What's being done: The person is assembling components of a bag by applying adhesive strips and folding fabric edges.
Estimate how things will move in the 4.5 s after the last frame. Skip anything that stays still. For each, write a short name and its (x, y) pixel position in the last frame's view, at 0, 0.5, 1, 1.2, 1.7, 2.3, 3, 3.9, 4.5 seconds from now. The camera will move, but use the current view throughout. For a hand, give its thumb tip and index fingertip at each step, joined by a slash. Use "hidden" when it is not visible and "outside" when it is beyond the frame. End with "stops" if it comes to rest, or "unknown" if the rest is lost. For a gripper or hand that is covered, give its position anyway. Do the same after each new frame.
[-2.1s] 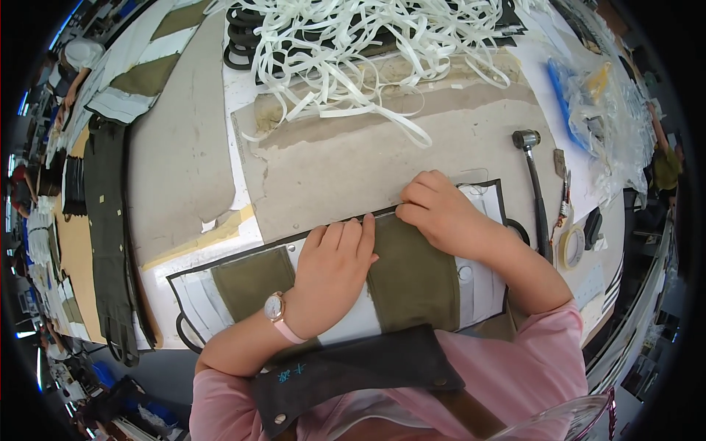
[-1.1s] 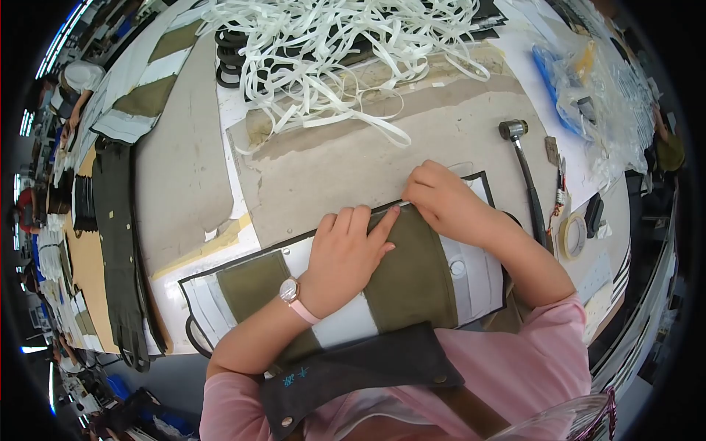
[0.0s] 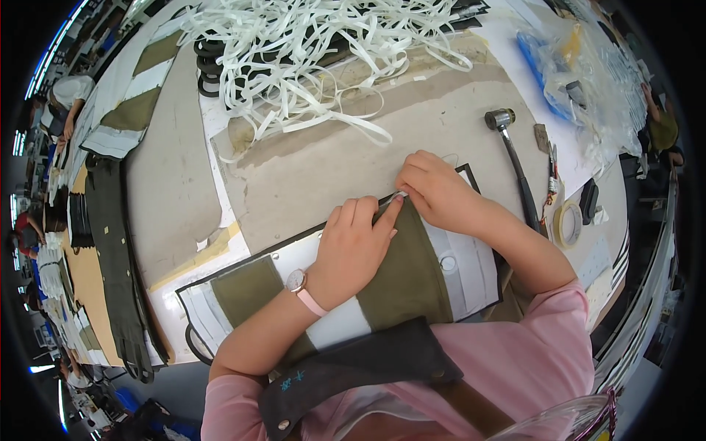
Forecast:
left hand: (390, 236)/(399, 202) (387, 231)/(391, 203) (405, 232)/(418, 199) (409, 228)/(418, 194) (416, 224)/(419, 192) (416, 224)/(427, 191) (417, 220)/(435, 190) (420, 218)/(437, 187) (363, 237)/(365, 212)
right hand: (411, 193)/(403, 190) (426, 208)/(413, 202) (439, 186)/(429, 181) (442, 187)/(432, 181) (448, 195)/(439, 189) (454, 182)/(448, 174) (454, 190)/(445, 179) (471, 199)/(455, 183) (470, 195)/(459, 177)

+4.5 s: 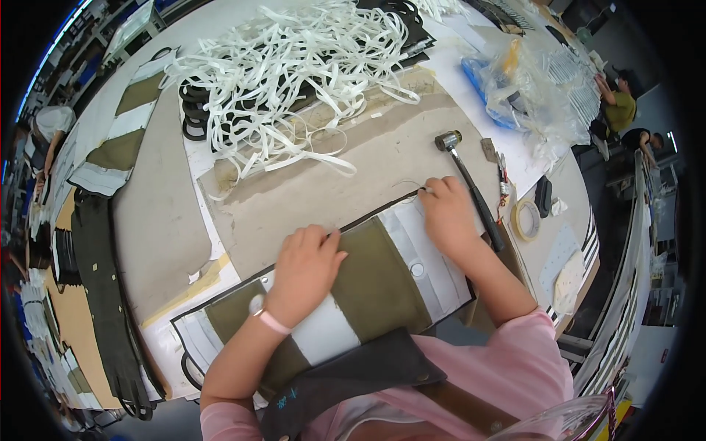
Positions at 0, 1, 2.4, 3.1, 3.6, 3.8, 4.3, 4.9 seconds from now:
olive and white bag panel with handles and dark outer side: (320, 298) hidden (317, 325) (323, 319) (322, 316) (324, 316) hidden (271, 264)
small hammer with black handle: (470, 185) (453, 212) (285, 275) (212, 308) (259, 272) (422, 180) (463, 182) (466, 190)
right hand: (428, 210)/(416, 195) (444, 204)/(459, 205) (286, 276)/(306, 265) (214, 306)/(229, 296) (264, 274)/(282, 263) (416, 178)/(429, 180) (442, 177)/(450, 151) (391, 196)/(377, 173)

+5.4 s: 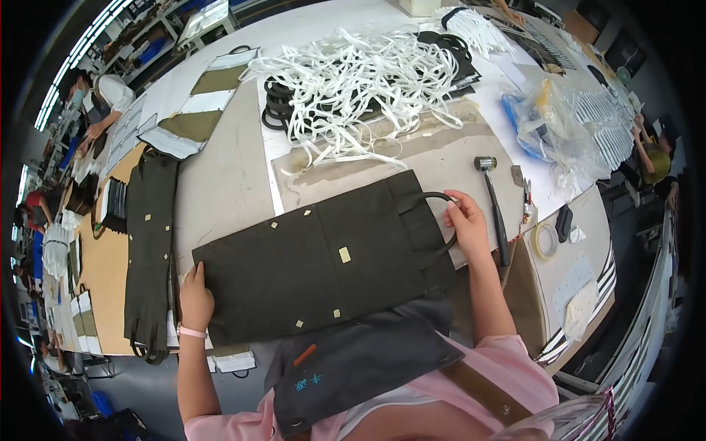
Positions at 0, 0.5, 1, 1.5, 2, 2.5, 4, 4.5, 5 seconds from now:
olive and white bag panel with handles and dark outer side: (329, 262) (349, 269) (351, 275) (349, 281) (349, 280) (349, 273) (347, 277) (358, 273) (350, 276)
left hand: (200, 286)/(198, 263) (190, 306)/(195, 278) (251, 282)/(243, 256) unknown
right hand: (450, 204)/(444, 194) (482, 227)/(473, 210) (414, 216)/(426, 195) (418, 203)/(436, 187) (423, 205)/(436, 186) (429, 189)/(438, 177) (434, 180)/(438, 188) (446, 173)/(449, 172) (383, 223)/(400, 191)

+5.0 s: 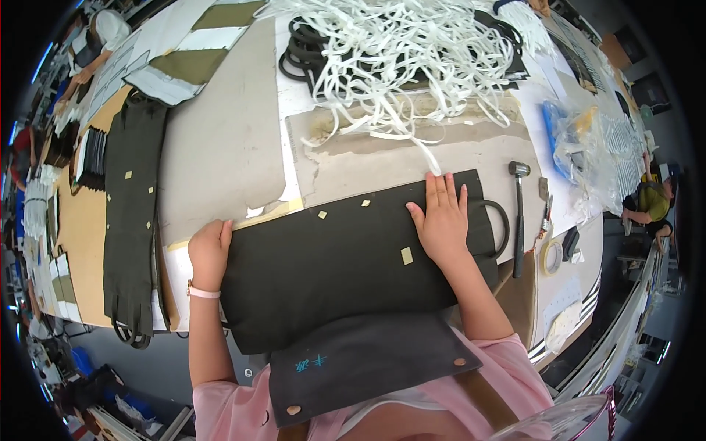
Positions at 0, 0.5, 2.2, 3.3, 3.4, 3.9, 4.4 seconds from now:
olive and white bag panel with handles and dark outer side: (364, 262) (357, 265) (364, 248) (329, 225) (333, 225) (334, 227) (333, 220)
left hand: (229, 224)/(221, 236) (215, 219)/(210, 237) (156, 256)/(153, 245) (194, 302)/(194, 289) (206, 303)/(207, 290) (262, 302)/(274, 285) (370, 291)/(378, 275)
right hand: (404, 207)/(429, 175) (411, 198)/(434, 164) (478, 218)/(482, 207) (493, 196)/(491, 173) (490, 198)/(488, 175) (448, 256)/(441, 251) (397, 281)/(390, 274)

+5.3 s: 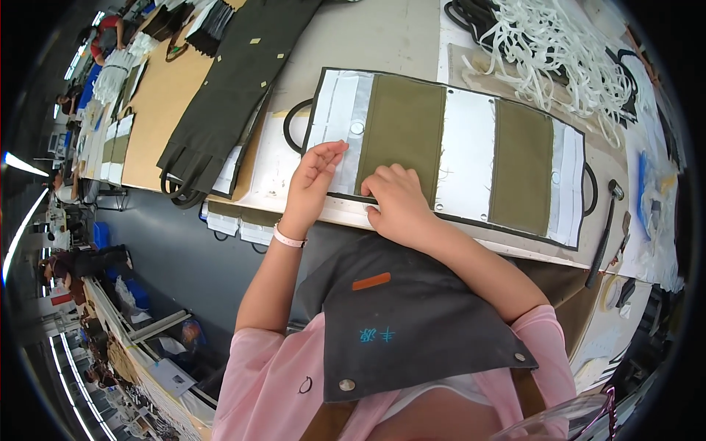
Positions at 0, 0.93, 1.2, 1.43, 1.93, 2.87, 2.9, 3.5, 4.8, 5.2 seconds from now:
left hand: (333, 166)/(340, 145) (354, 174)/(375, 153) (354, 174)/(375, 153) (355, 173)/(374, 153) (351, 175)/(374, 153) (358, 195)/(364, 194) (358, 195)/(364, 194) (354, 201)/(366, 200) (344, 201)/(353, 195) (342, 202)/(357, 191)
right hand: (375, 207)/(368, 197) (377, 210)/(387, 207) (391, 213)/(397, 209) (370, 202)/(372, 199) (413, 215)/(417, 211) (400, 205)/(391, 203) (400, 205)/(391, 203) (399, 209)/(389, 207) (404, 207)/(388, 205) (383, 208)/(375, 203)

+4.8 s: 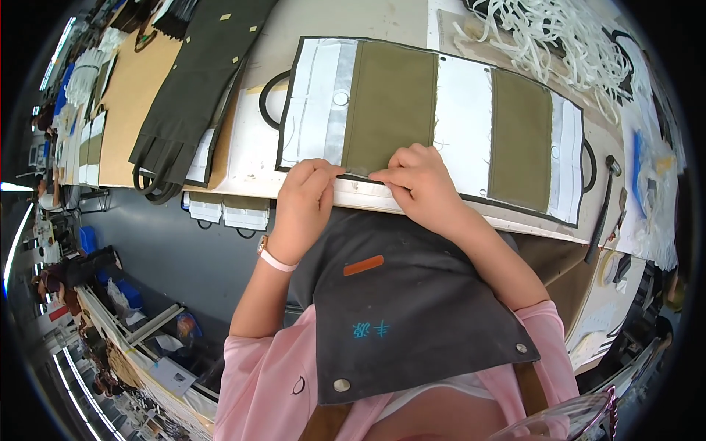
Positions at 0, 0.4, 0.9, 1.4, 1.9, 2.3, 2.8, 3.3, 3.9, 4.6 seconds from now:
left hand: (328, 181)/(338, 173) (327, 181)/(342, 169) (338, 178)/(344, 170) (337, 177)/(346, 173) (340, 188)/(352, 178) (342, 200)/(359, 178) (354, 208)/(365, 181) (371, 212)/(372, 184) (354, 217)/(346, 184) (348, 214)/(352, 203)
right hand: (395, 183)/(377, 182) (372, 186)/(363, 181) (371, 180)/(369, 182) (374, 176)/(375, 179) (379, 189)/(375, 189) (403, 185)/(392, 178) (402, 201)/(386, 189) (417, 205)/(403, 185) (397, 219)/(389, 189) (433, 222)/(432, 195)

